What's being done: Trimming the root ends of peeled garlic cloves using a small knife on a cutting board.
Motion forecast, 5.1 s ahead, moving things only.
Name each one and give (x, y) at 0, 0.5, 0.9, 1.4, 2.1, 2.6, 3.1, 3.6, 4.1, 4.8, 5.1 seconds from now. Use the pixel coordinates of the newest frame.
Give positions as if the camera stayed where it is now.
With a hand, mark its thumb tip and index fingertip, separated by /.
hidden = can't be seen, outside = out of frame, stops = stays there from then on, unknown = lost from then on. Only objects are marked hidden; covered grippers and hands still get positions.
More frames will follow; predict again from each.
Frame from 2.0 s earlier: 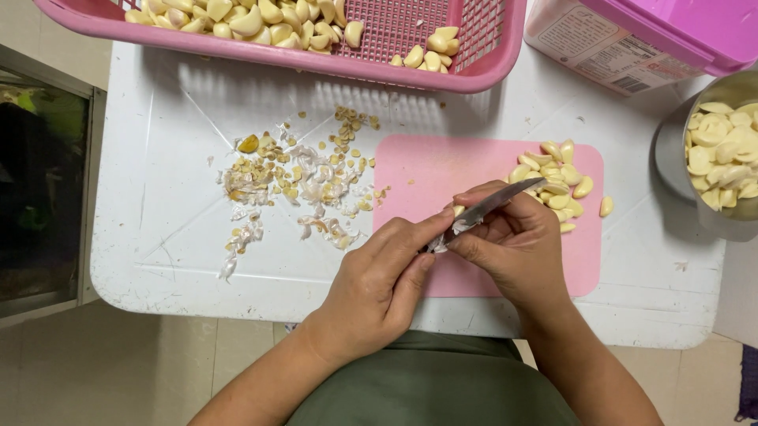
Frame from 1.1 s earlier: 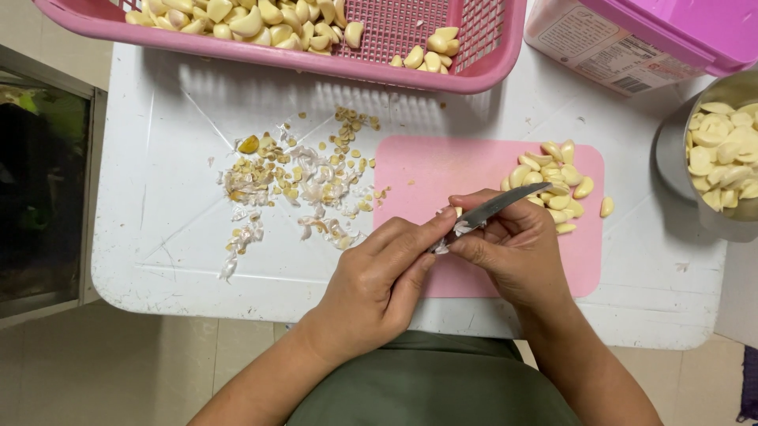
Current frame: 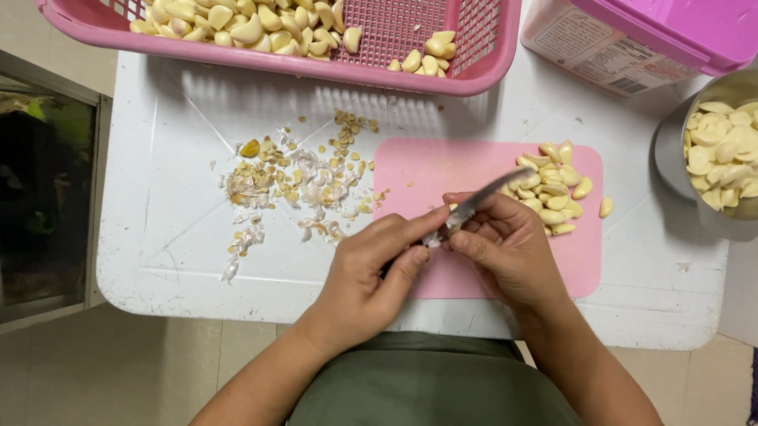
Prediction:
small knife with black handle: (455, 220) (462, 230) (462, 230) (417, 202) (444, 222) (384, 213) (351, 206) (383, 197) (408, 225) (411, 219) (396, 216)
peeled garlic clove: (452, 208) (451, 221) (452, 220) (454, 220) (448, 203) (487, 81) hidden hidden hidden hidden hidden
peeled garlic clove: hidden hidden hidden hidden hidden hidden hidden (502, 178) (435, 200) (441, 199) (491, 207)
left hand: (425, 252)/(444, 212) (430, 261)/(446, 217) (427, 260)/(445, 217) (399, 234)/(417, 194) (416, 254)/(439, 214) (366, 250)/(391, 209) (336, 229)/(348, 220) (372, 244)/(372, 198) (383, 281)/(401, 230) (381, 280)/(403, 227) (371, 270)/(388, 223)
right hand: (453, 239)/(448, 198) (453, 240)/(450, 203) (452, 243)/(449, 206) (457, 239)/(450, 203) (459, 225)/(447, 187) (483, 97)/(493, 53) (542, 101)/(521, 97) (506, 187)/(502, 177) (440, 208)/(437, 198) (441, 207)/(442, 197) (499, 210)/(487, 188)

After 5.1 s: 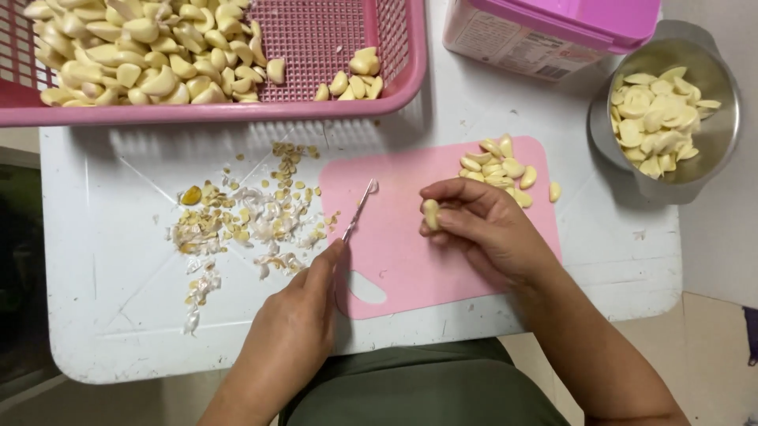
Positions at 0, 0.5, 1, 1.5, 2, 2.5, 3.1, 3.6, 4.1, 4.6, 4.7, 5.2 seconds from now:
small knife with black handle: (345, 238) (306, 292) (324, 277) (339, 274) (331, 268) (345, 237) (385, 249) (387, 235) (390, 243) (345, 228) (345, 229) (340, 221)
peeled garlic clove: (431, 214) (481, 186) (467, 209) (453, 232) (438, 228) (430, 237) (426, 245) (427, 242) (431, 243) (435, 242) (436, 240) (425, 239)
peeled garlic clove: (443, 228) (443, 228) (444, 224) (409, 233) (399, 229) (389, 235) (381, 236) (383, 236) (385, 235) (387, 237) (389, 235) (401, 210)
left hand: (329, 296)/(339, 246) (286, 320)/(310, 285) (303, 319)/(323, 273) (321, 314)/(336, 270) (316, 306)/(327, 262) (336, 268)/(342, 234) (361, 276)/(364, 235) (359, 269)/(370, 237) (365, 273)/(371, 231) (334, 251)/(346, 221) (334, 253)/(348, 223) (326, 254)/(338, 222)
right hand: (439, 216)/(425, 196) (474, 207)/(457, 174) (450, 242)/(445, 216) (408, 244)/(407, 230) (397, 237)/(397, 229) (390, 244)/(386, 226) (391, 243)/(372, 221) (393, 243)/(376, 231) (401, 245)/(378, 224) (393, 247)/(382, 230) (394, 246)/(386, 229) (410, 214)/(388, 195)

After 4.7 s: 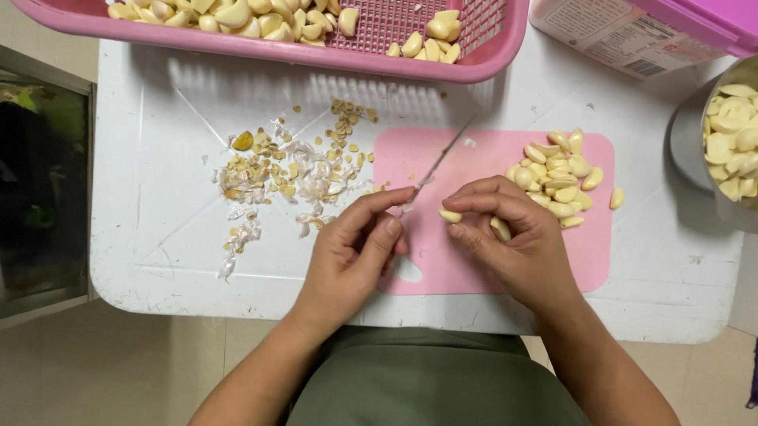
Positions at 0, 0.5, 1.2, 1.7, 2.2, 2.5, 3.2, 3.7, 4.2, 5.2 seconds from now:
small knife with black handle: (410, 201) (406, 191) (375, 194) (368, 196) (394, 217) (420, 219) (442, 212) (483, 212) (475, 211) (380, 189)
peeled garlic clove: (500, 228) (484, 226) hidden hidden hidden hidden hidden hidden hidden hidden
peeled garlic clove: (450, 215) (464, 192) hidden hidden hidden hidden hidden hidden hidden hidden
peeled garlic clove: hidden hidden hidden hidden (532, 175) (512, 185) (487, 182) (475, 196) (469, 199) hidden
left hand: (395, 223)/(412, 195) (387, 223)/(400, 192) (360, 231)/(369, 201) (355, 231)/(363, 200) (380, 241)/(389, 209) (403, 243)/(420, 211) (419, 239)/(436, 208) (450, 245)/(463, 204) (443, 242)/(456, 205) (371, 217)/(375, 191)
right hand: (452, 228)/(447, 208) (473, 197)/(451, 174) (448, 12)/(414, 23) (495, 42)/(490, 48) (535, 181)/(519, 167) (521, 188)/(506, 172) (495, 184)/(485, 170) (482, 202)/(474, 186) (471, 207)/(464, 191) (532, 177)/(512, 167)

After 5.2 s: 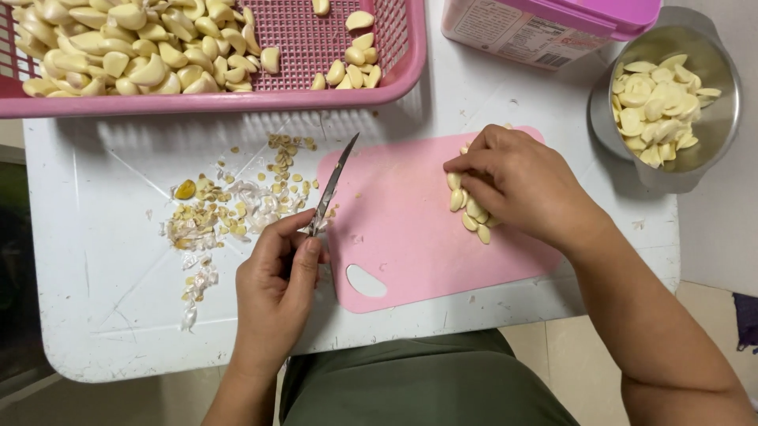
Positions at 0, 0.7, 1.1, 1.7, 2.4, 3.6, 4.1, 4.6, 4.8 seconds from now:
small knife with black handle: (319, 215) (403, 231) (383, 221) (402, 225) (398, 220) (301, 204) (293, 211) stops
peeled garlic clove: (454, 179) (398, 207) (399, 212) (399, 210) (394, 209) hidden hidden hidden hidden
left hand: (313, 244)/(315, 218) (378, 266)/(380, 223) (365, 252)/(371, 219) (379, 261)/(382, 219) (374, 247)/(377, 215) (292, 231)/(303, 208) (290, 230)/(292, 214) (286, 230)/(285, 211) (284, 229)/(284, 213)
right hand: (464, 179)/(447, 171) (403, 215)/(392, 199) (413, 213)/(395, 197) (399, 221)/(398, 202) (398, 211)/(397, 200) (336, 3)/(314, 22) (286, 20)/(288, 0) (343, 61)/(333, 60) (397, 94)/(418, 82)

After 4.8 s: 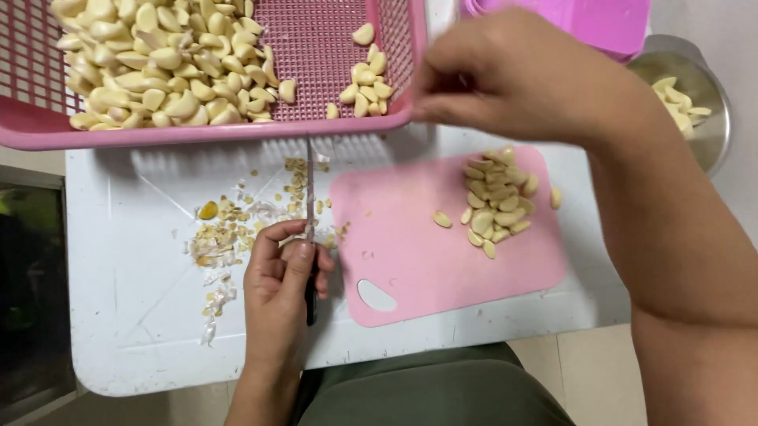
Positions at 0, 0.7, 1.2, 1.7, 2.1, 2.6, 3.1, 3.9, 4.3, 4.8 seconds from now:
small knife with black handle: (310, 231) (370, 244) (422, 241) (432, 239) (426, 236) (409, 242) (366, 230) (356, 243) (418, 263) (422, 262)
peeled garlic clove: hidden (465, 197) (434, 206) (420, 221) (414, 223) (406, 233) (408, 243) hidden hidden hidden
peeled garlic clove: (442, 219) (442, 219) hidden hidden hidden hidden hidden (431, 229) (421, 246) (425, 248)
left hand: (306, 246)/(305, 231) (364, 265)/(368, 244) (404, 269)/(415, 237) (410, 272)/(412, 232) (404, 266)/(410, 234) (394, 267)/(404, 241) (357, 255)/(363, 225) (349, 261)/(353, 229) (396, 285)/(404, 243) (400, 284)/(412, 252)
right hand: (411, 121)/(429, 110) (472, 194)/(456, 179) (444, 210)/(433, 190) (428, 222)/(416, 206) (421, 228)/(412, 211) (411, 234)/(401, 216) (416, 248)/(404, 211) (432, 240)/(425, 223) (419, 266)/(414, 239) (420, 267)/(416, 241)

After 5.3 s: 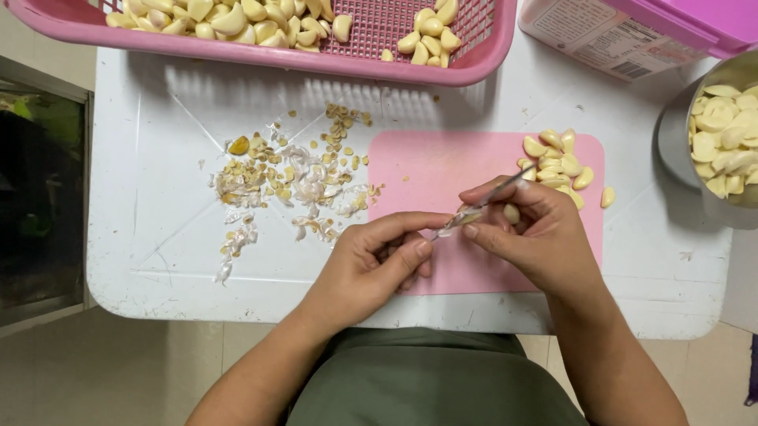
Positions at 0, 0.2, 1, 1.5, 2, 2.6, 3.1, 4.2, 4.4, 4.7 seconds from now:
small knife with black handle: (451, 225) (449, 226) (419, 213) (388, 208) (377, 207) (411, 210) (493, 216) (486, 205) (477, 203) (422, 199)
peeled garlic clove: hidden hidden hidden hidden hidden (531, 144) (477, 184) (473, 190) (468, 190) (468, 204)
left hand: (424, 244)/(448, 220) (426, 244)/(447, 223) (399, 237)/(418, 210) (378, 225)/(379, 208) (367, 226)/(369, 207) (399, 236)/(406, 214) (460, 249)/(467, 201) (450, 236)/(460, 199) (446, 236)/(456, 202) (409, 224)/(423, 189)
right hand: (467, 234)/(470, 200) (461, 230)/(471, 208) (478, 225)/(453, 187) outside/(446, 8) (451, 32)/(419, 30) (536, 148)/(519, 136) (485, 176)/(474, 173) (474, 202)/(477, 184) (477, 201)/(471, 181) (477, 209)/(460, 182)

